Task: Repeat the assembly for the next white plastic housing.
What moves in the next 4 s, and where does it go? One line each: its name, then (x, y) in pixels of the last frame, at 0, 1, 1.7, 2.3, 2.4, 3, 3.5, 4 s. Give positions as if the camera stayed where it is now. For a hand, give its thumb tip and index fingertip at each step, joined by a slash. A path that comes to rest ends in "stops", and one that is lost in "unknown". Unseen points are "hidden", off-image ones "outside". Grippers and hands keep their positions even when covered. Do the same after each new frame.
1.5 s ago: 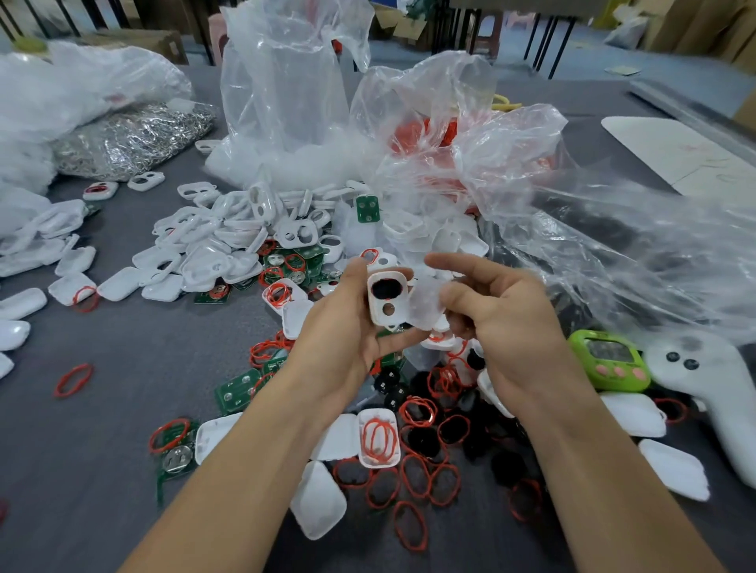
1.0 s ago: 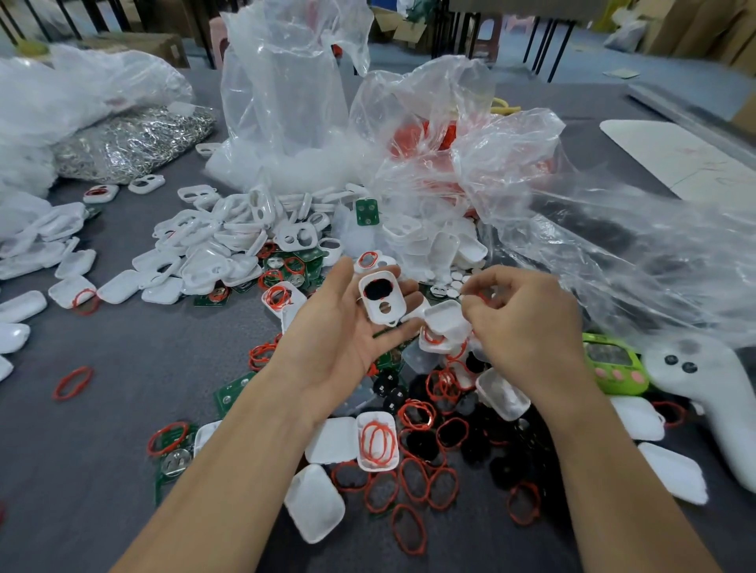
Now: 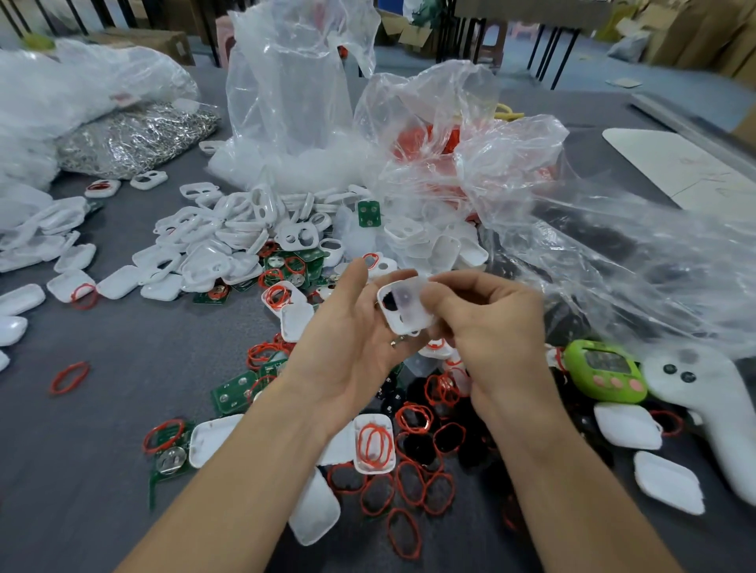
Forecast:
translucent silicone insert: (412, 304) (404, 311) (398, 318) (399, 318) (400, 317) (406, 299) (400, 303) (404, 309)
left hand: (368, 259)/(412, 280) (372, 263)/(419, 282) (408, 333)/(425, 292) (393, 348)/(426, 287) (395, 344)/(427, 286) (399, 293)/(406, 278) (406, 284)/(412, 280) (394, 273)/(419, 288)
right hand: (417, 288)/(423, 283) (405, 296)/(407, 298) (448, 274)/(442, 285) (402, 310)/(408, 320) (402, 310)/(404, 315) (415, 304)/(407, 299) (407, 312)/(396, 305) (406, 304)/(400, 294)

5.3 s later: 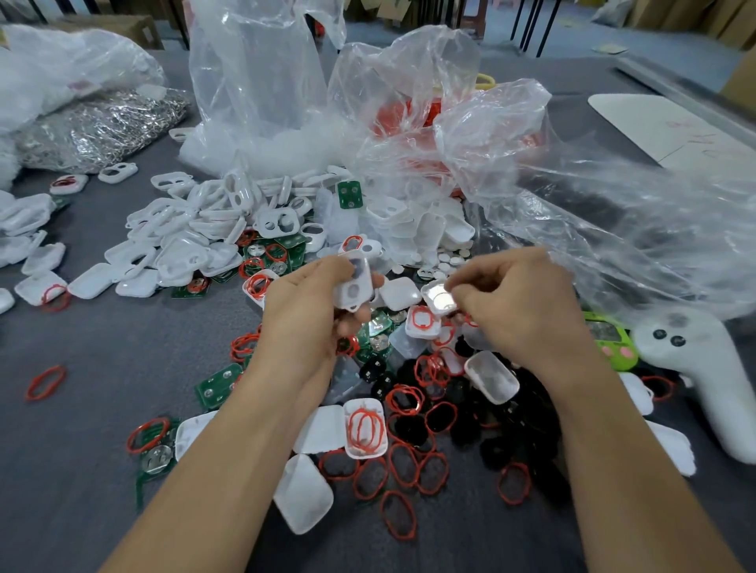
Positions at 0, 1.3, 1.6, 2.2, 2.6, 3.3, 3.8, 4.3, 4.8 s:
white front housing with black window: (352, 281) (346, 291) (359, 290) (385, 308) (384, 311) (384, 314) (381, 313) (390, 321) (389, 322)
translucent silicone insert: (352, 280) (346, 291) (359, 289) (385, 307) (384, 310) (384, 312) (381, 312) hidden hidden
green circuit board with coin battery: hidden (417, 266) (413, 269) (430, 278) (429, 269) (428, 296) (434, 275) (390, 317) (390, 320)
left hand: (351, 270)/(375, 269) (354, 272)/(369, 260) (338, 249)/(382, 262) (352, 249)/(400, 271) (352, 248)/(405, 272) (355, 252)/(410, 280) (354, 253)/(408, 279) (370, 257)/(427, 283) (371, 257)/(428, 285)
right hand: (455, 286)/(442, 285) (419, 262)/(425, 260) (418, 275)/(420, 242) (442, 278)/(415, 244) (448, 267)/(447, 245) (436, 272)/(446, 261) (445, 259)/(446, 252) (395, 290)/(388, 286) (397, 293)/(395, 303)

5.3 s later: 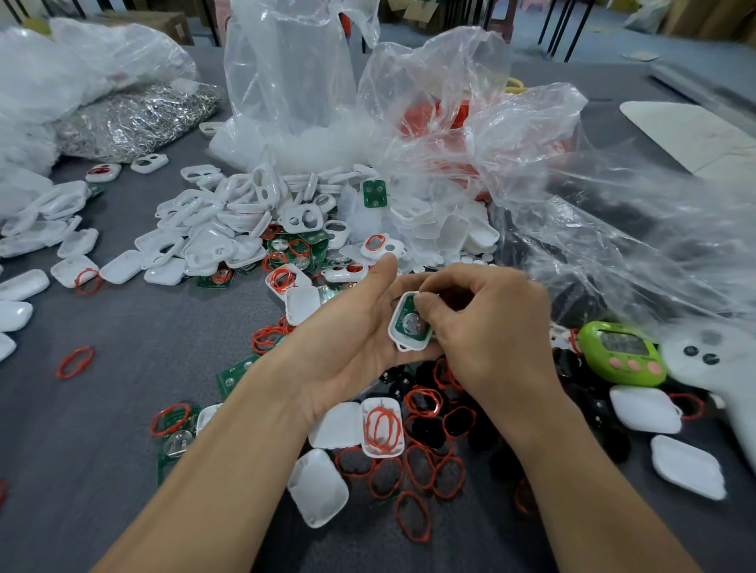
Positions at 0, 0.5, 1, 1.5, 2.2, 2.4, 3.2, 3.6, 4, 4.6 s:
white front housing with black window: (411, 321) (406, 311) (402, 311) (403, 312) (398, 306) (391, 305) (371, 296) (379, 298) (381, 298) (385, 300)
green circuit board with coin battery: (412, 319) (407, 308) (404, 306) (405, 307) (398, 304) (391, 302) (371, 294) (380, 296) (381, 296) (386, 297)
white plastic back cover: (464, 296) (464, 296) (464, 296) (464, 296) (464, 296) (464, 296) (462, 265) (434, 280) (448, 276) (456, 260)
left hand: (394, 255)/(452, 285) (425, 323)/(443, 281) (412, 331)/(442, 285) (418, 338)/(445, 290) (410, 310)/(433, 281) (405, 300)/(423, 272) (383, 275)/(400, 264) (387, 281)/(408, 269) (370, 250)/(406, 265) (368, 245)/(413, 269)
right hand: (416, 293)/(416, 291) (450, 266)/(450, 280) (444, 270)/(444, 282) (444, 269)/(445, 279) (457, 264)/(449, 271) (481, 248)/(473, 255) (470, 251)/(465, 246) (439, 280)/(438, 258) (440, 294)/(453, 270) (448, 283)/(435, 269)

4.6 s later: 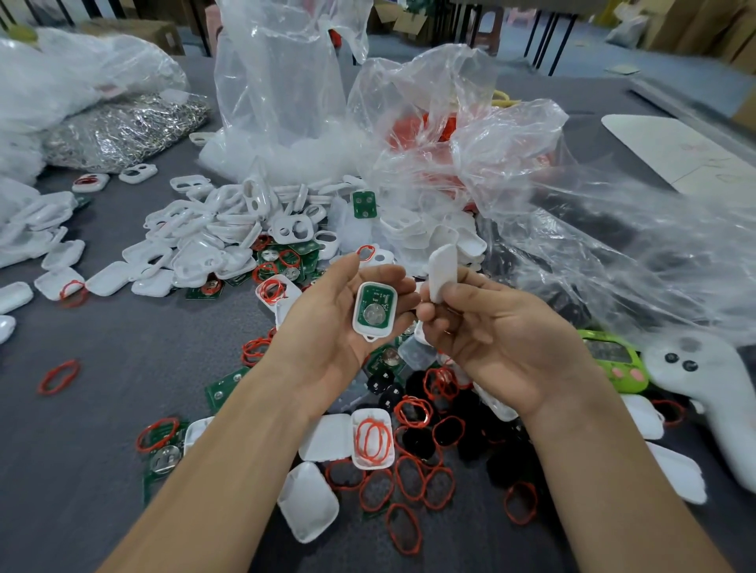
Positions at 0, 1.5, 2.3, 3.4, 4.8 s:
white front housing with black window: (374, 311) (377, 301) (387, 298) (406, 296) (399, 287)
white plastic back cover: (443, 273) (385, 299) (389, 297) (407, 294) (402, 283)
left hand: (357, 256)/(402, 280) (370, 261)/(406, 269) (400, 288)/(418, 266) (388, 275)/(395, 262) (380, 270)/(402, 265)
right hand: (436, 294)/(423, 281) (391, 298)/(404, 288) (395, 288)/(399, 292) (414, 281)/(411, 270) (389, 307)/(404, 247)

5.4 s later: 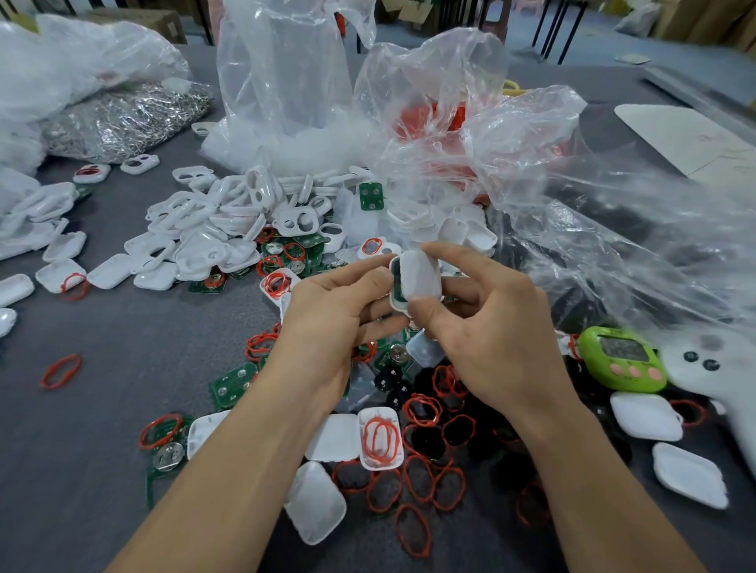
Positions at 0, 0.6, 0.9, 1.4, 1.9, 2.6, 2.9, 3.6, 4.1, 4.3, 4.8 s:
white front housing with black window: (408, 285) (411, 287) (404, 289) (419, 302) (413, 297) (417, 304) (417, 315) (415, 302) (412, 281) (419, 275) (419, 296)
white plastic back cover: (419, 276) (417, 283) (405, 287) (419, 301) (413, 295) (417, 303) (417, 315) (415, 300) (412, 278) (419, 271) (419, 294)
left hand: (389, 274)/(401, 262) (397, 276)/(405, 261) (391, 278)/(394, 266) (405, 287)/(415, 273) (401, 282)/(409, 270) (405, 288)/(412, 271) (418, 294)/(418, 279) (401, 289)/(407, 273) (401, 287)/(393, 259) (415, 294)/(416, 289) (409, 307)/(411, 313)
right hand: (409, 301)/(423, 240) (405, 307)/(418, 244) (406, 306)/(411, 249) (433, 277)/(425, 274) (421, 292)/(411, 290) (433, 271)/(416, 279) (423, 282)/(415, 289) (420, 300)/(411, 297) (428, 285)/(420, 291) (429, 281)/(418, 287) (425, 289)/(418, 262)

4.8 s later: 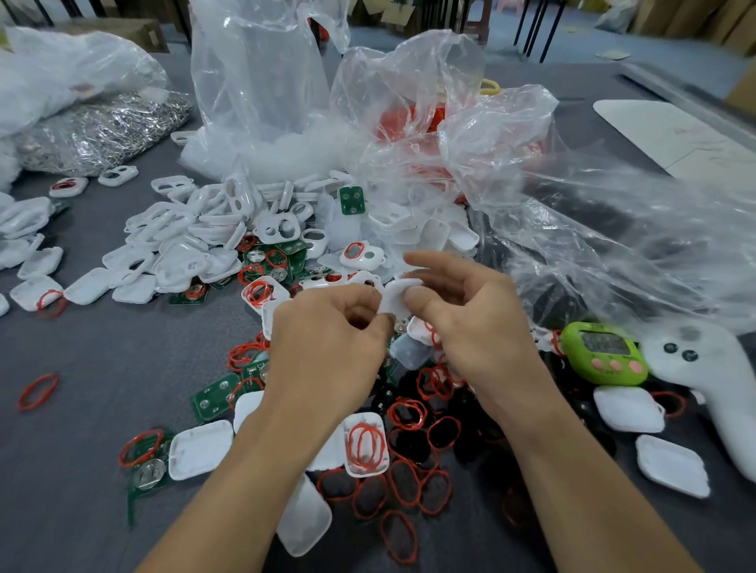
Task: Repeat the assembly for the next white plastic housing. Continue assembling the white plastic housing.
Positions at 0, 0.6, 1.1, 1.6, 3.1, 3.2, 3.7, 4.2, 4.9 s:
white front housing with black window: (400, 299) (397, 299) (404, 281) (413, 297) (392, 299) (392, 300) (398, 295) (574, 348) hidden
white plastic back cover: (400, 297) (397, 296) (403, 291) (414, 299) (393, 290) (393, 290) (398, 286) (573, 351) hidden
left hand: (391, 310)/(393, 316) (389, 293)/(387, 274) (392, 295)/(401, 281) (401, 299)/(379, 258) (394, 301)/(379, 298) (394, 302)/(379, 300) (402, 293)/(381, 303) (373, 293)/(373, 300) (406, 325)/(371, 256)
right hand: (406, 292)/(398, 265) (394, 300)/(388, 285) (401, 284)/(392, 261) (416, 295)/(403, 280) (401, 309)/(387, 283) (400, 306)/(398, 289) (409, 298)/(403, 286) (573, 355)/(565, 324) (444, 323)/(440, 271)

